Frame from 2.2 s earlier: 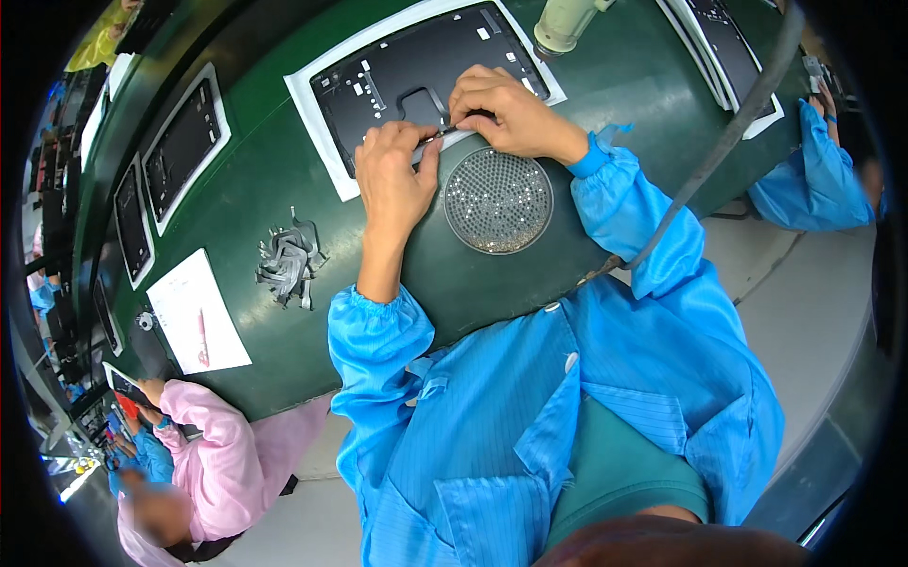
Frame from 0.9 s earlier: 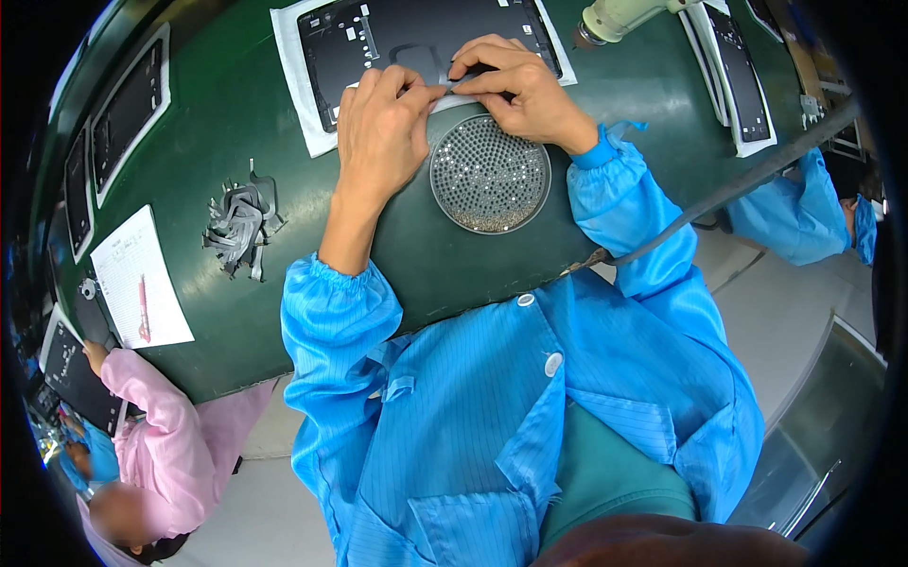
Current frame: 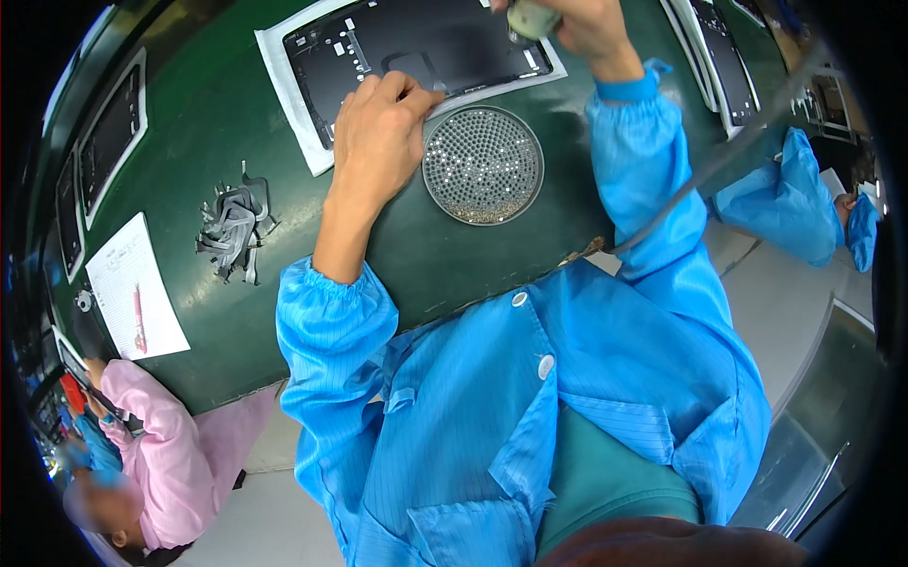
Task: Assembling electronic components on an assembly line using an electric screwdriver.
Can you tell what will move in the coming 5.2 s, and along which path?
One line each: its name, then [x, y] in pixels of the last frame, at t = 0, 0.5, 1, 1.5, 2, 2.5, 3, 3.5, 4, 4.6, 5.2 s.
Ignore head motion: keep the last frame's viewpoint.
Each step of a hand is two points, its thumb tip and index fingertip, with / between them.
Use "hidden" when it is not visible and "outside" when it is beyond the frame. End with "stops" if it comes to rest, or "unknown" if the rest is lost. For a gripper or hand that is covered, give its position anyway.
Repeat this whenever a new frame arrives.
pale green electric screwdriver: [532, 17] [555, 59] [558, 71] [615, 32] [507, 26] [515, 29] [545, 39] [530, 42] [488, 27] [487, 33] [491, 35]
gray flat ribbon cable: [409, 55] [396, 61] [402, 60] [401, 59] [399, 61] [397, 61] [399, 63] [394, 62] stops
left hand: [422, 110]/[440, 98] [417, 122]/[435, 109] [420, 122]/[440, 105] [422, 118]/[442, 102] [418, 120]/[439, 103] [420, 120]/[439, 102] [419, 120]/[438, 102] [414, 118]/[430, 102] [416, 119]/[416, 98] stops
right hand: outside [424, 119]/[416, 54] [428, 135]/[420, 80] [494, 40]/[478, 44] [429, 39]/outside [422, 56]/[434, 15] [451, 60]/[447, 22] [442, 66]/[440, 28] [407, 46]/[411, 3] [400, 61]/[399, 19] [397, 71]/[396, 23]

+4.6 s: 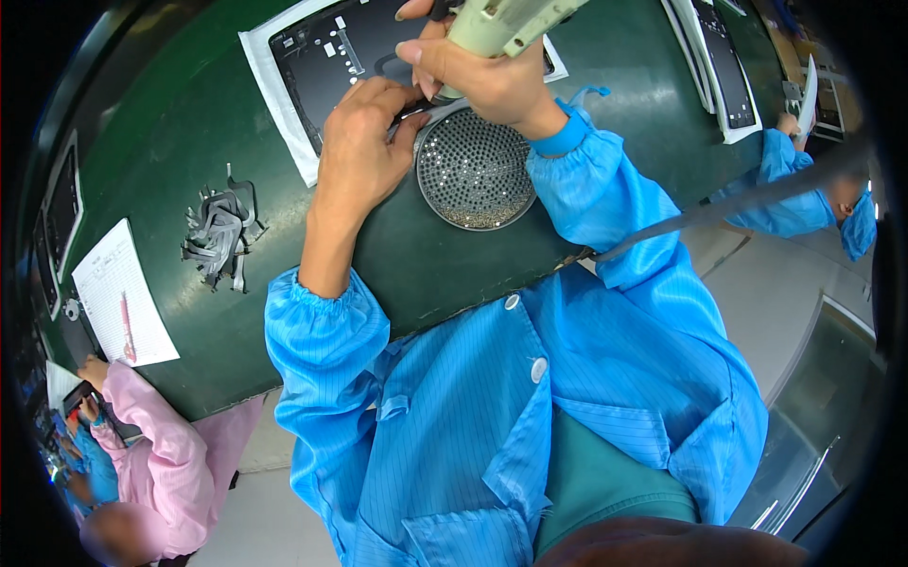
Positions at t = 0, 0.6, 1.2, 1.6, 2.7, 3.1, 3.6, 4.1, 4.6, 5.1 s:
pale green electric screwdriver: [504, 26] [507, 28] [561, 15] [657, 26] [625, 8] [620, 24] [628, 14] outside stops
black casing panel on white sheet: [386, 48] [386, 48] [386, 48] [406, 46] [171, 26] stops
gray flat ribbon cable: hidden hidden hidden hidden hidden [209, 256] [145, 236] [423, 43] [451, 4] [480, 73]
left hand: [420, 118]/[422, 96] [417, 119]/[420, 99] [386, 108]/[371, 91] [308, 119]/[286, 154] [247, 224]/[232, 225] [227, 259]/[214, 247] [179, 244]/[174, 256] [466, 82]/[442, 96] outside outside
right hand: [407, 51]/[409, 4] [404, 62]/[405, 9] [456, 30]/outside [570, 19]/outside [538, 13]/[552, 9] [549, 18]/[566, 10] [583, 14]/outside [467, 119]/[477, 81] [487, 97]/[493, 84] [478, 106]/[483, 101]

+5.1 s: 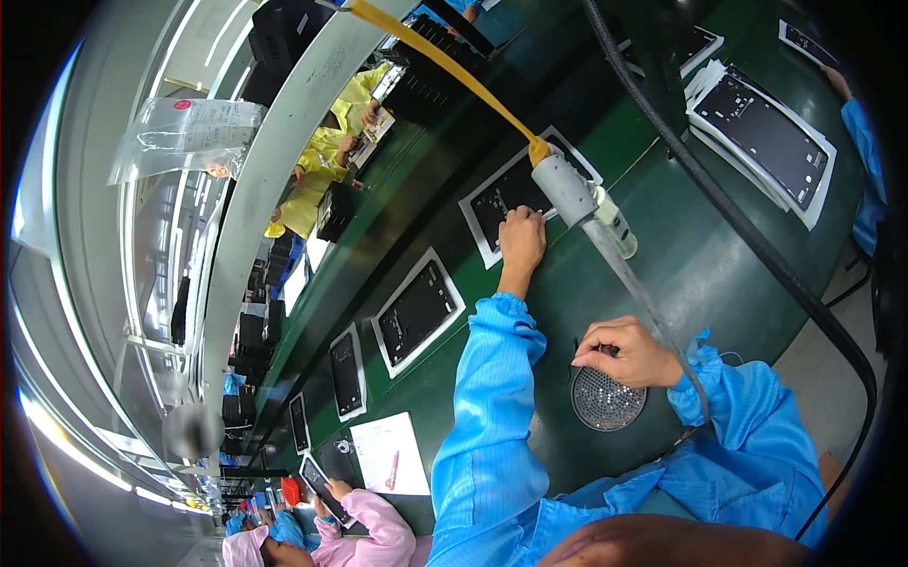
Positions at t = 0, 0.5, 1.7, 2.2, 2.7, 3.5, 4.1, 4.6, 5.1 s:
pale green electric screwdriver: [610, 223] [610, 223] [610, 223] [610, 223] [611, 319] [598, 326] [590, 315] stops
black casing panel on white sheet: [518, 196] [539, 293] [553, 323] stops
gray flat ribbon cable: [577, 344] [574, 347] [566, 337] [558, 329] [556, 326] [560, 325] [563, 324] hidden hidden
left hand: [545, 223]/[541, 217] [567, 327]/[564, 322] [572, 360]/[572, 347] [565, 363]/[577, 349] [564, 358]/[577, 341] [569, 362]/[573, 354] [571, 363]/[586, 343] stops
right hand: [580, 365]/[584, 360] [597, 353]/[595, 353] [600, 337]/[592, 340] [594, 328]/[588, 315] [562, 332]/[561, 305] [563, 380]/[553, 347] [549, 314]/[546, 291] stops

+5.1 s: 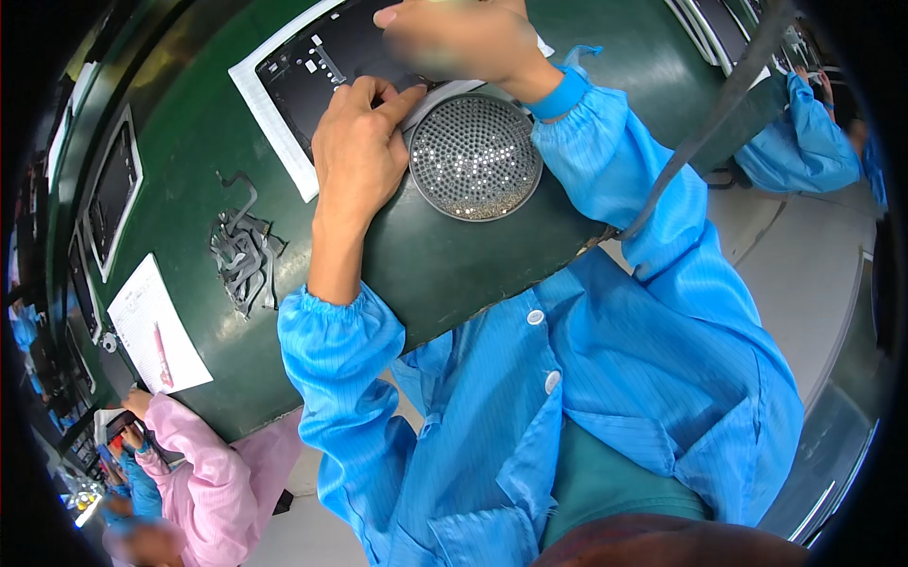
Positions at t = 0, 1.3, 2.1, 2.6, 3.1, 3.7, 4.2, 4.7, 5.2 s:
pale green electric screwdriver: [443, 50] [523, 52] outside outside outside outside outside outside [628, 25]
black casing panel on white sheet: [372, 54] [372, 54] [372, 54] [372, 54] [372, 54] [372, 54] [385, 42] [244, 33] [169, 52]
left hand: [391, 122]/[421, 91] [398, 141]/[390, 109] [402, 140]/[390, 108] unknown
right hand: [385, 20]/outside [429, 125]/[412, 77] [362, 30]/outside [357, 43]/[355, 4] [355, 49]/[351, 10] [350, 55]/[351, 23] outside [547, 16]/outside [559, 22]/outside

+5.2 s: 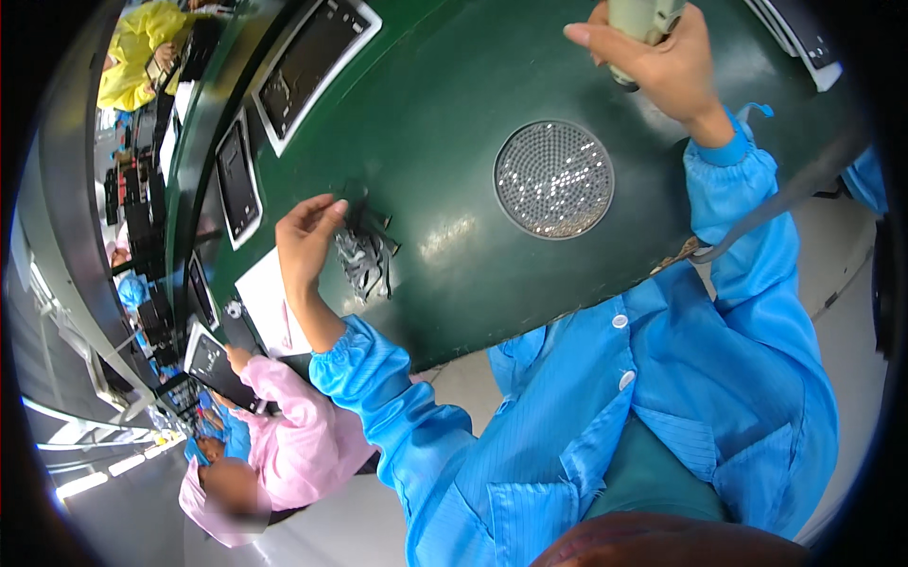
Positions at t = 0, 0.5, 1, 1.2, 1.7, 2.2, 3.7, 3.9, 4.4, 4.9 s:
pale green electric screwdriver: [641, 21] [644, 20] outside outside outside outside outside outside outside outside
black casing panel on white sheet: outside outside outside outside outside outside [461, 61] stops
gray flat ribbon cable: hidden [352, 199] [364, 122] [443, 89] [484, 59] [472, 54] [467, 73] stops
left hand: [341, 204]/[331, 199] [356, 230]/[348, 231] [418, 151]/[419, 162] [496, 135]/[498, 147] [357, 71]/[414, 82] [411, 10]/outside [497, 119]/[485, 123] [498, 115]/[492, 107] [510, 124]/[505, 104] [495, 116]/[503, 101]
right hand: [574, 36]/[578, 3] [572, 38]/outside [537, 140]/[540, 111] [513, 175]/[512, 155] [522, 154]/[529, 145] [519, 145]/[535, 141] [525, 94]/[517, 93] [528, 95]/[517, 94] [536, 47]/[527, 25] outside

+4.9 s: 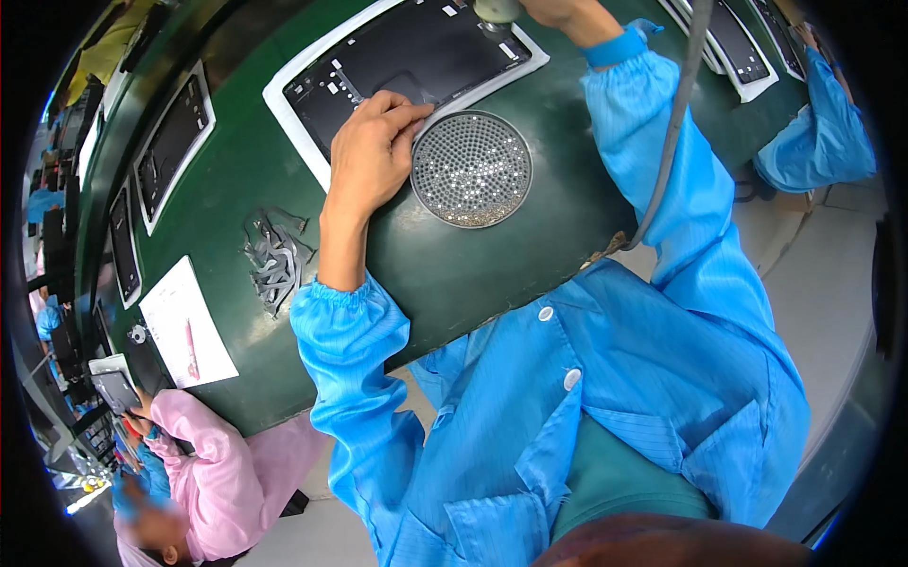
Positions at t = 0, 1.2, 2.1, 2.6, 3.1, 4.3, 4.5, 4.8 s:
pale green electric screwdriver: [497, 9] [520, 42] [463, 12] [459, 16] [553, 38] [435, 16] [432, 17] [431, 26]
gray flat ribbon cable: [402, 75] [408, 72] [398, 76] [393, 76] [397, 76] [385, 84] stops
left hand: [421, 124]/[431, 110] [416, 129]/[427, 113] [418, 131]/[436, 109] [418, 131]/[437, 111] [421, 130]/[438, 109] [421, 126]/[412, 103] stops
right hand: outside [462, 101]/[462, 58] [393, 42]/[393, 12] [388, 67]/[384, 29] [449, 91]/[443, 41] [369, 50]/[368, 24] [368, 54]/[369, 29] [367, 67]/[366, 37]

